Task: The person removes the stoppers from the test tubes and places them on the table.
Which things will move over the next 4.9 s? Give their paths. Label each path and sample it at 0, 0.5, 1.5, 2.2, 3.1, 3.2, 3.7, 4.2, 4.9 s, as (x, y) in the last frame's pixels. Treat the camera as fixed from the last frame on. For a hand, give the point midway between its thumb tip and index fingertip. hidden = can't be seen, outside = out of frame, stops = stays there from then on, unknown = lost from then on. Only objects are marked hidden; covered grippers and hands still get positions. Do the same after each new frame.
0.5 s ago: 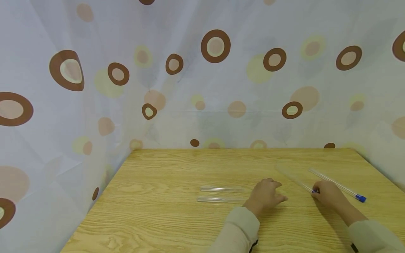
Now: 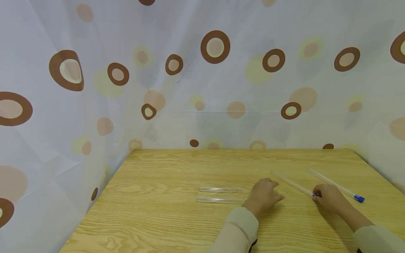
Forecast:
clear glass test tube: (294, 184) (290, 185) (287, 188) (285, 189) (280, 188) (277, 187) (272, 185) (266, 184) (262, 184)
blue stopper: (316, 195) (317, 196) (312, 194) (312, 193) (308, 190) (308, 190) (305, 189) (301, 188) (296, 187)
left hand: (283, 188) (280, 185) (272, 181) (272, 182) (268, 183) (267, 183) (263, 181) (261, 181) (255, 181)
right hand: (313, 194) (313, 194) (309, 194) (309, 193) (305, 190) (304, 190) (302, 188) (299, 189) (296, 187)

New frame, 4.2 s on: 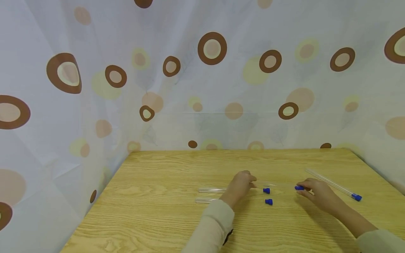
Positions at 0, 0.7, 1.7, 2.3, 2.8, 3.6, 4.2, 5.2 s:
clear glass test tube: (265, 184) (260, 184) (254, 186) (249, 186) (243, 185) (236, 185) (232, 185) (229, 186)
blue stopper: (299, 188) (294, 187) (286, 188) (281, 188) (275, 187) (267, 186) (265, 186) (261, 187)
left hand: (259, 181) (254, 181) (246, 183) (241, 184) (236, 183) (229, 183) (227, 183) (224, 185)
right hand: (297, 188) (294, 187) (285, 188) (280, 188) (275, 188) (267, 186) (265, 187) (262, 187)

